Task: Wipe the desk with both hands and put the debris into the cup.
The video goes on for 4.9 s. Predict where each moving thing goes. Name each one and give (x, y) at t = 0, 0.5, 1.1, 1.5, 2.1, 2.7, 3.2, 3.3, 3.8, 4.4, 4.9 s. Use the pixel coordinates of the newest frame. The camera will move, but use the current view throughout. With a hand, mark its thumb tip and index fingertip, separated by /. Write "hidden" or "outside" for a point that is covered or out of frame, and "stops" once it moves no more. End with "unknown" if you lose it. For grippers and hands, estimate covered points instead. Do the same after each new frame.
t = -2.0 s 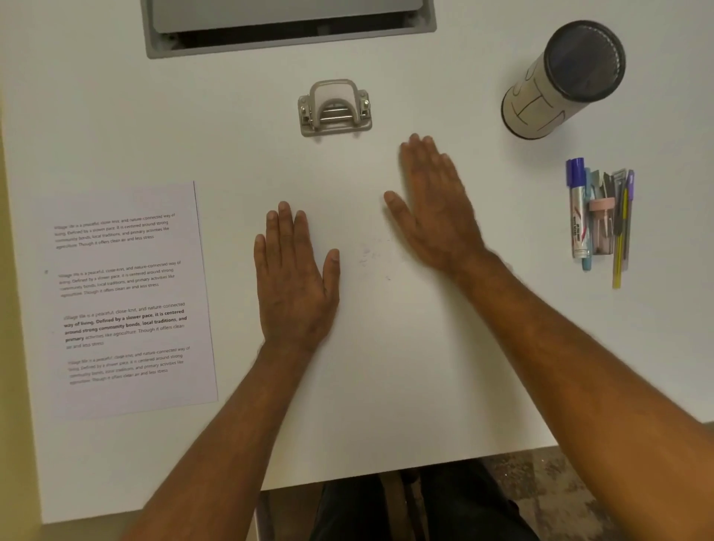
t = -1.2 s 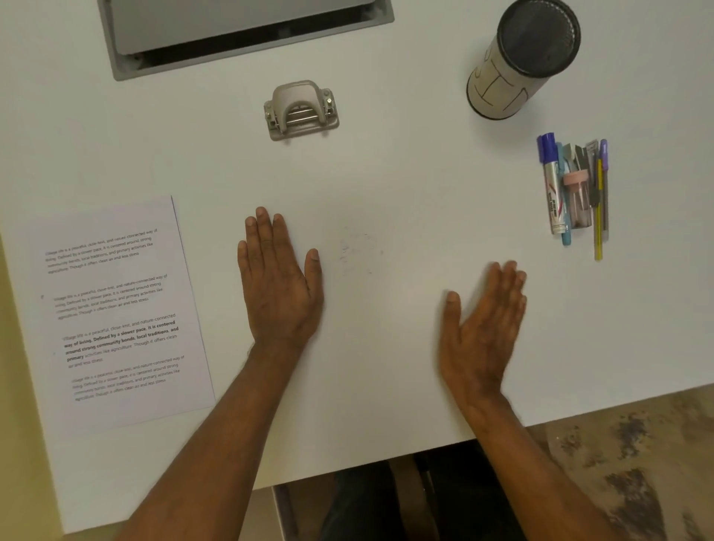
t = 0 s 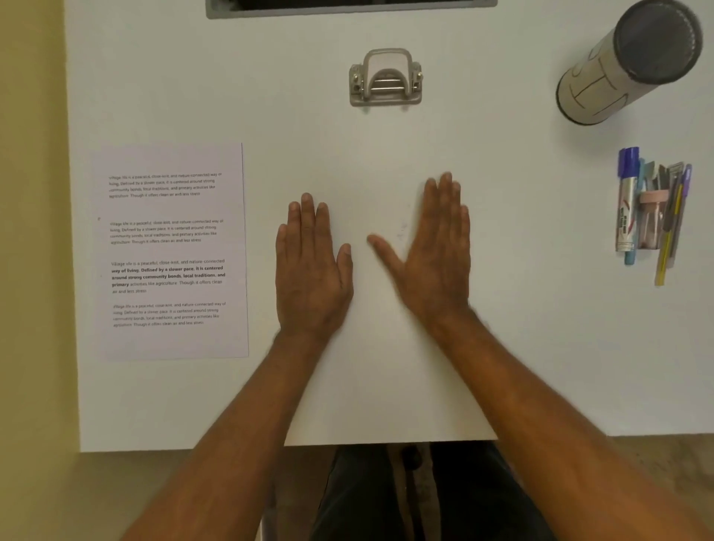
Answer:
small paper punch scraps: (403, 229) (410, 223) (410, 223) (410, 223) (410, 223) (432, 224) (420, 223) (418, 223) (407, 222) hidden hidden
left hand: (337, 244)/(311, 206) (366, 268)/(332, 234) (336, 288)/(291, 261) (373, 251)/(329, 223) (339, 264)/(294, 236) (419, 229)/(399, 185) (354, 223)/(336, 185) (356, 223)/(337, 184) stops
right hand: (377, 233)/(439, 185) (463, 250)/(490, 219) (451, 288)/(481, 249) (451, 287)/(480, 248) (451, 288)/(479, 250) (442, 283)/(481, 244) (388, 187)/(420, 147) (420, 179)/(441, 144) (409, 254)/(454, 213) (436, 269)/(408, 235) (459, 252)/(439, 251)

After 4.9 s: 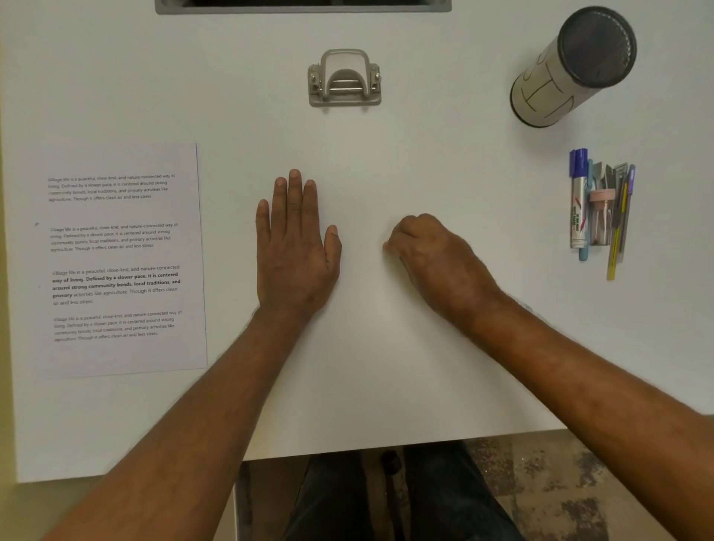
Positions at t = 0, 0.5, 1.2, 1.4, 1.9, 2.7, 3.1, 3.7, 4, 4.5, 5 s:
small paper punch scraps: hidden (435, 209) (598, 47) (572, 71) (505, 133) (407, 224) (407, 224) (407, 224) hidden hidden hidden
left hand: (324, 226)/(299, 182) (363, 210)/(347, 164) (380, 195)/(364, 148) (379, 195)/(365, 147) (379, 193)/(364, 148) (361, 200)/(357, 156) (361, 199)/(357, 154) (360, 199)/(356, 154) stops
right hand: (422, 253)/(402, 252) (438, 214)/(437, 203) (620, 34)/(603, 22) (625, 31)/(604, 19) (651, 31)/(625, 6) (394, 312)/(388, 281) (410, 263)/(400, 235) (411, 264)/(425, 222) (381, 255)/(406, 210) (402, 238)/(389, 201) (423, 244)/(397, 232)

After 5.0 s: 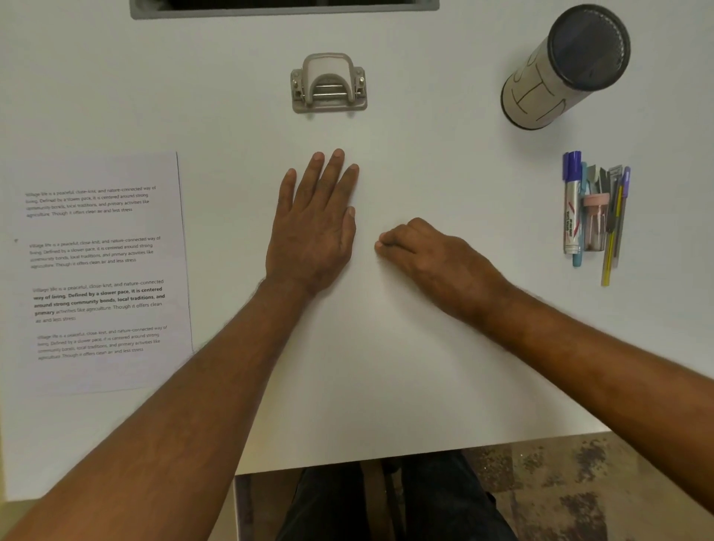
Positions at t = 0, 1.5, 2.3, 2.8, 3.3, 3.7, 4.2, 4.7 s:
right hand: (412, 255)/(386, 242) (619, 33)/(604, 23) (633, 23)/outside (430, 248)/(444, 208) (379, 262)/(403, 227) (379, 244)/(384, 223) (391, 230)/(388, 231) (467, 176)/(462, 176)

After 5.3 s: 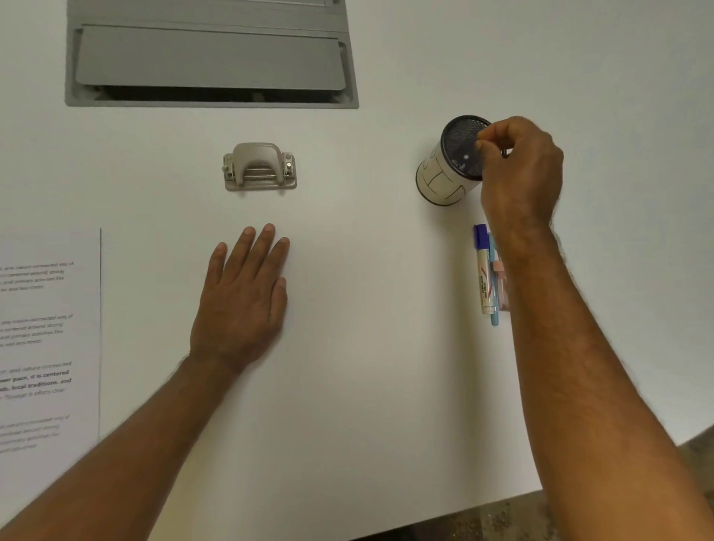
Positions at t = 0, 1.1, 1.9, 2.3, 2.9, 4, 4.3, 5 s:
right hand: (487, 138)/(485, 136) (308, 340)/(333, 297) (318, 299)/(318, 301) (332, 297)/(324, 304) (349, 301)/(338, 306) (342, 292)/(338, 299) (361, 297)/(356, 298) (325, 292)/(325, 298)

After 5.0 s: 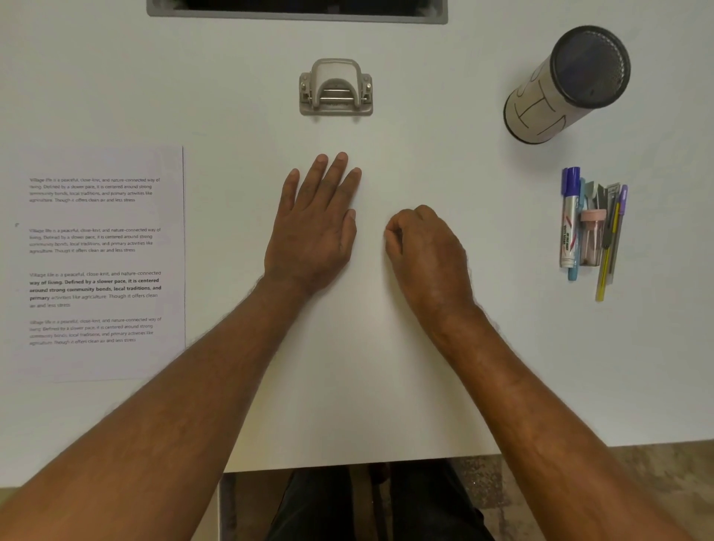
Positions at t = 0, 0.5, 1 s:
right hand: (397, 227)/(396, 233) (475, 191)/(472, 188) (616, 54)/(610, 49)

